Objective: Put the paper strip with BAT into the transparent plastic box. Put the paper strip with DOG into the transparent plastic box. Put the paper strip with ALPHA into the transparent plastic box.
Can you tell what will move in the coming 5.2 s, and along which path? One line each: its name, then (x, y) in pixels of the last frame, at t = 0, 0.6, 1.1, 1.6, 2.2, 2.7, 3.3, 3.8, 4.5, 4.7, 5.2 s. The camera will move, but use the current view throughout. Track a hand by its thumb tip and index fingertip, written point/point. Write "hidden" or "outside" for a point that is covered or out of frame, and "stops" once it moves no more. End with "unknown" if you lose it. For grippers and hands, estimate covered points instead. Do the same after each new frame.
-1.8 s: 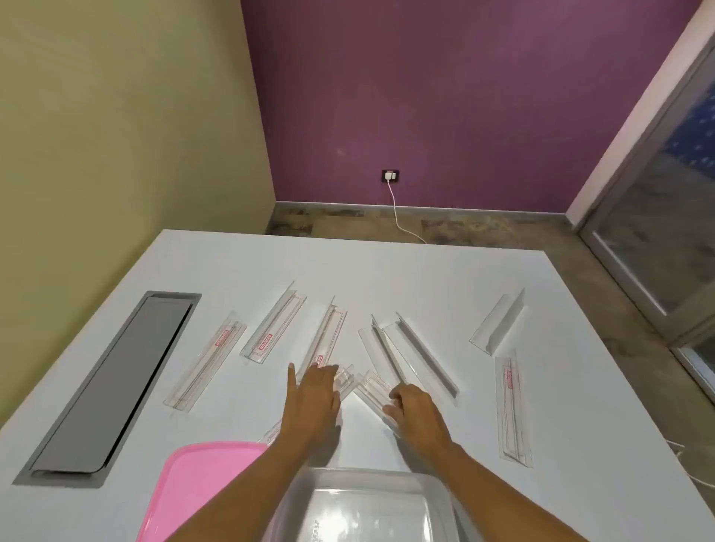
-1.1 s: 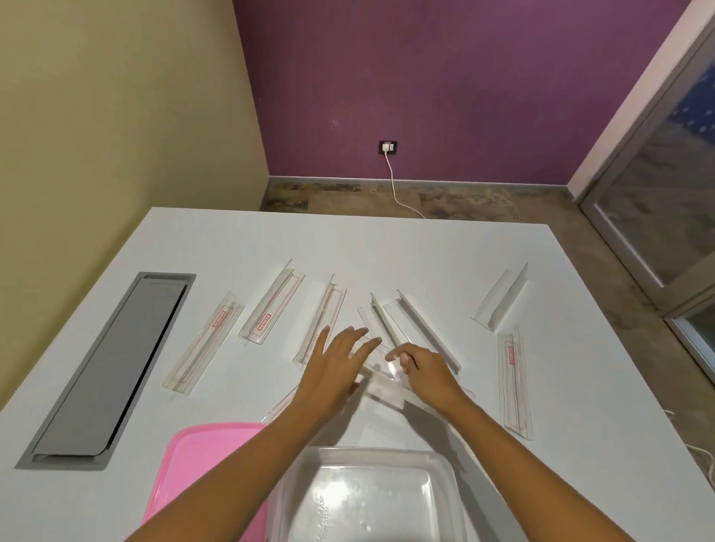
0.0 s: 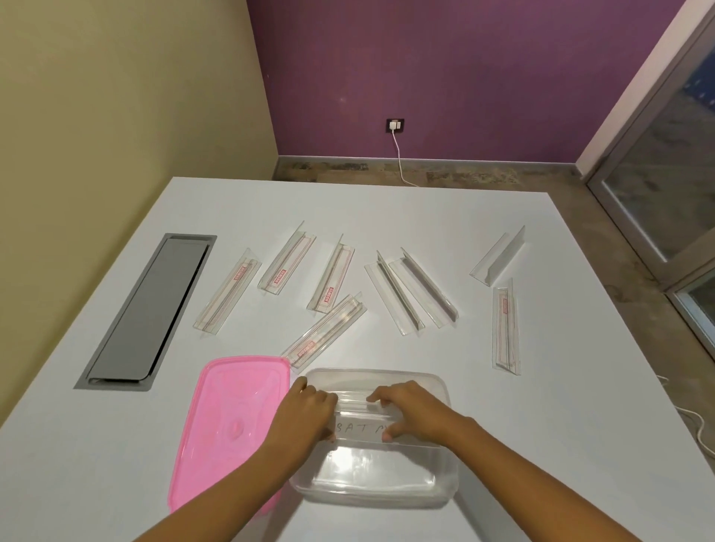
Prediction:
clear strip holder labeled DOG: (324, 333) (324, 333) (324, 333) (327, 336) (372, 301) (381, 383) (363, 417) (364, 421) (371, 420) stops
left hand: (329, 428)/(326, 404) (319, 432)/(326, 427) (318, 417)/(328, 406) (318, 427)/(323, 415) (340, 374)/(341, 368) (334, 403)/(337, 342) (316, 426)/(324, 407) (313, 429)/(323, 419) (328, 406)/(341, 392) (330, 406)/(343, 390) (373, 359)/(369, 352)
right hand: (382, 439)/(369, 399) (385, 416)/(376, 402) (363, 336)/(356, 324) (335, 330)/(327, 328) (370, 329)/(371, 281) (380, 401)/(370, 358) (380, 429)/(362, 393) (376, 394)/(372, 385) (412, 317)/(417, 314) (419, 315)/(421, 317) (414, 320)/(408, 321)

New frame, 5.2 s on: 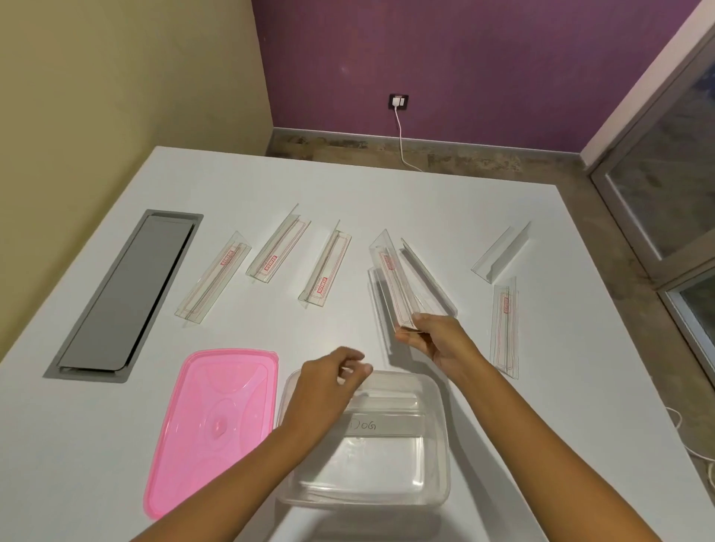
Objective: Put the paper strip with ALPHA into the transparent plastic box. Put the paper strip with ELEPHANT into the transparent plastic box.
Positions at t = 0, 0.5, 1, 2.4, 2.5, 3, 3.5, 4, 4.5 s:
clear strip holder labeled ALPHA: (397, 285) (340, 319) (338, 343) (361, 424) (361, 422) (363, 422) (363, 422) (363, 422) hidden
clear strip holder labeled ELEPHANT: (505, 327) (505, 327) (505, 327) (505, 327) (505, 327) (507, 327) (493, 320) (399, 386) (366, 418)
left hand: (368, 363)/(364, 354) (351, 304)/(339, 312) (340, 343)/(346, 338) (317, 410)/(329, 394) (316, 409)/(329, 394) (317, 412)/(328, 401) (331, 412)/(338, 385) (358, 385)/(364, 312) (328, 426)/(336, 378)
right hand: (413, 319)/(407, 320) (387, 359)/(385, 343) (358, 385)/(370, 337) (383, 401)/(384, 384) (411, 367)/(410, 356) (509, 366)/(520, 352) (521, 374)/(507, 349) (456, 399)/(429, 396) (398, 395)/(391, 394)

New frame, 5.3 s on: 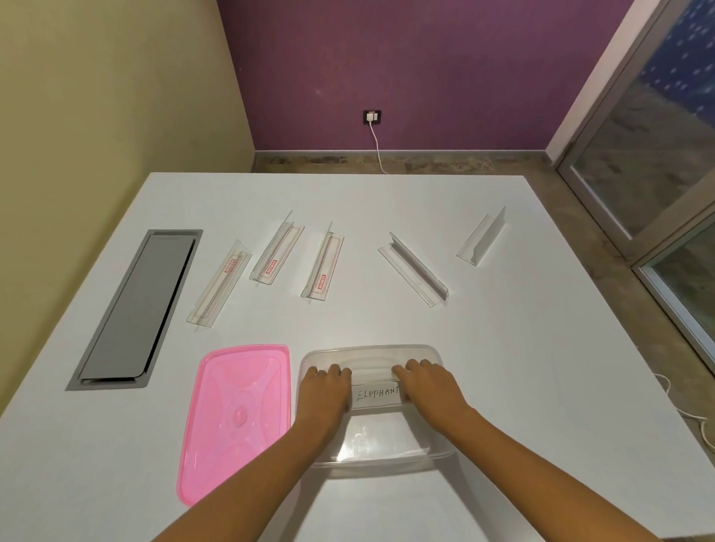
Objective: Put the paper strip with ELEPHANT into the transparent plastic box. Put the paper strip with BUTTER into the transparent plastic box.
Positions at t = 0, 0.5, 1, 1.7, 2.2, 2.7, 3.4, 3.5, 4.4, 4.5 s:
clear strip holder labeled BUTTER: (414, 269) (414, 269) (415, 269) (401, 262) (370, 294) (377, 354) (368, 392) (367, 392) (379, 389) (380, 389)
left hand: (335, 395)/(342, 376) (335, 397)/(342, 375) (338, 399)/(343, 374) (375, 321)/(363, 312) (337, 294)/(344, 298) (351, 337)/(355, 341) (329, 395)/(337, 376) (328, 391)/(335, 375) (364, 390)/(358, 361) (364, 390)/(358, 361)
right hand: (416, 382)/(403, 372) (435, 308)/(429, 295) (448, 296)/(445, 289) (448, 275)/(446, 272) (433, 325)/(432, 319) (395, 396)/(387, 347) (398, 388)/(379, 362) (395, 389)/(378, 363) (472, 259)/(471, 240) (473, 254)/(475, 236)

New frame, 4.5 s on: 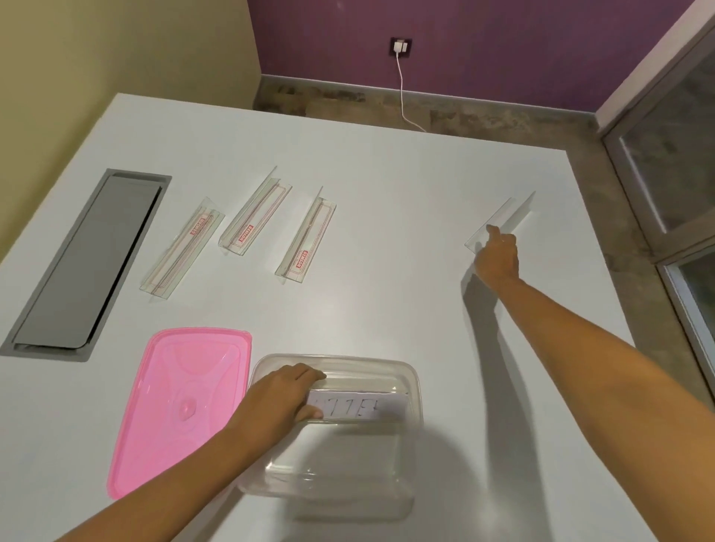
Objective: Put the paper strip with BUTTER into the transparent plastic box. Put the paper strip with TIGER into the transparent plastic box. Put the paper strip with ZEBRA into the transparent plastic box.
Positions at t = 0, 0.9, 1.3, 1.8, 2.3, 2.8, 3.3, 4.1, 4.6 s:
clear strip holder labeled TIGER: (500, 226) (477, 250) (408, 282) (318, 329) (331, 390) (331, 454) stops
left hand: (326, 406)/(325, 368) (344, 405)/(342, 364) (360, 369)/(348, 333) (327, 318)/(327, 329) (329, 384)/(341, 364) (293, 447)/(286, 410) (281, 469)/(291, 448) (293, 405)/(307, 378) (296, 399)/(306, 385)
right hand: (485, 252)/(491, 228) (481, 283)/(488, 276) (419, 338)/(419, 324) (385, 391)/(385, 372) (348, 449)/(349, 381) (354, 479)/(349, 423) (359, 475)/(350, 427) (348, 462)/(348, 436) (306, 265)/(312, 275)

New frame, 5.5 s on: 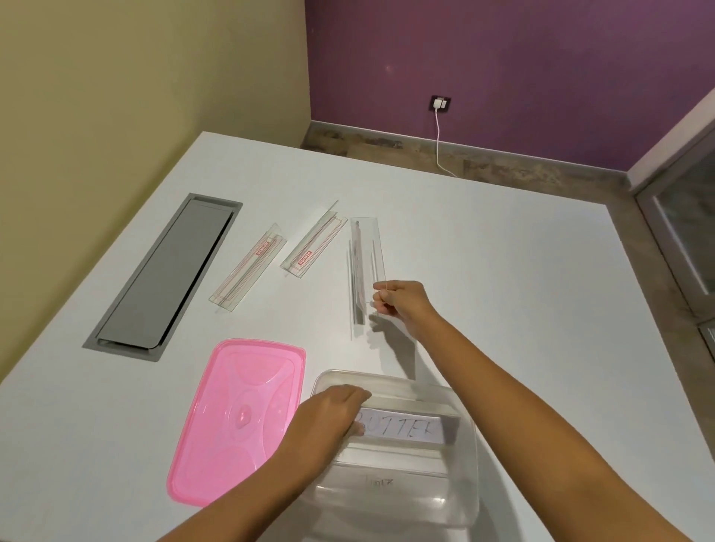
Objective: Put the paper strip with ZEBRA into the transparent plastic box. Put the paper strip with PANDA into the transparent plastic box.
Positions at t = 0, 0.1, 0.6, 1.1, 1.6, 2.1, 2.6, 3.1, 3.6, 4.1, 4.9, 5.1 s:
clear strip holder labeled ZEBRA: (368, 268) (380, 272) (406, 376) (403, 436) (386, 477) (380, 485) stops
clear strip holder labeled PANDA: (314, 240) (314, 240) (314, 240) (314, 240) (314, 240) (314, 240) (314, 240) (314, 240) (314, 237) (332, 249) (371, 285) (382, 329)
left hand: (363, 419)/(372, 389) (367, 417)/(377, 388) (350, 388)/(367, 328) (338, 463)/(356, 410) (304, 517)/(336, 481) (332, 464)/(344, 446) (336, 439)/(352, 420) (338, 430)/(359, 406) (334, 418)/(356, 409) (331, 414)/(354, 406) (338, 384)/(341, 351) (334, 373)/(310, 317)
right hand: (387, 303)/(378, 294) (403, 312)/(390, 304) (466, 385)/(443, 397) (438, 428)/(430, 414) (419, 497)/(417, 446) (426, 491)/(418, 455) (404, 389)/(399, 390) (333, 278)/(325, 267) (292, 268)/(302, 264) (345, 282)/(347, 256) (384, 297)/(394, 310) (404, 340)/(403, 340)

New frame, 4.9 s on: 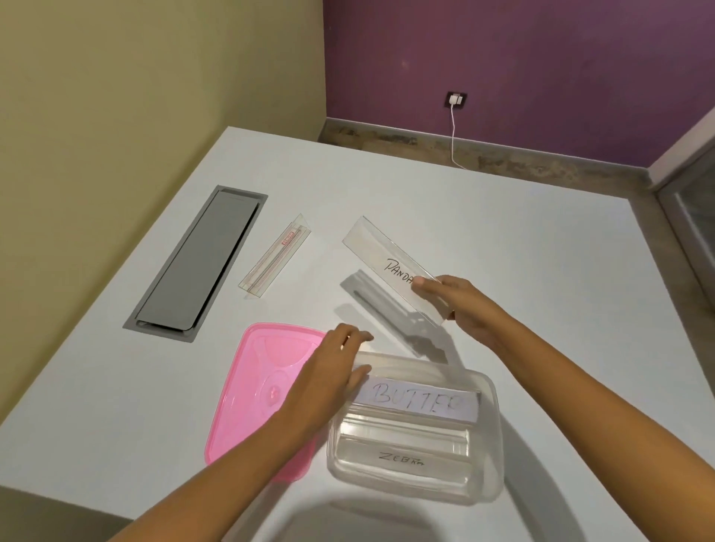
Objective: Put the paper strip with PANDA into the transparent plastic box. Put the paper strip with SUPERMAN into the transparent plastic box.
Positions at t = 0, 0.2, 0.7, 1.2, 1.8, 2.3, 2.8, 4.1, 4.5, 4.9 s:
clear strip holder labeled PANDA: (397, 272) (409, 312) (420, 415) (405, 453) (408, 460) (407, 462) (407, 462) (407, 462) (407, 462) hidden
clear strip holder labeled SUPERMAN: (275, 257) (275, 257) (275, 257) (275, 257) (275, 257) (275, 259) (279, 259) (405, 396) (404, 437) (404, 446)
left hand: (368, 363)/(371, 332) (365, 351)/(343, 298) (381, 426)/(382, 381) (369, 450)/(372, 424) (365, 422)/(372, 413) (263, 312)/(246, 285) (244, 278)/(250, 279) (377, 392)/(380, 375) (375, 427)/(390, 408) (365, 433)/(379, 433)
right hand: (412, 281)/(419, 295) (433, 320)/(430, 322) (448, 434)/(443, 404) (439, 477)/(442, 444) (431, 433)/(426, 429) (401, 378)/(393, 372) (411, 365)/(396, 358) (425, 428)/(424, 380) (432, 474)/(429, 423) (432, 472)/(425, 428)

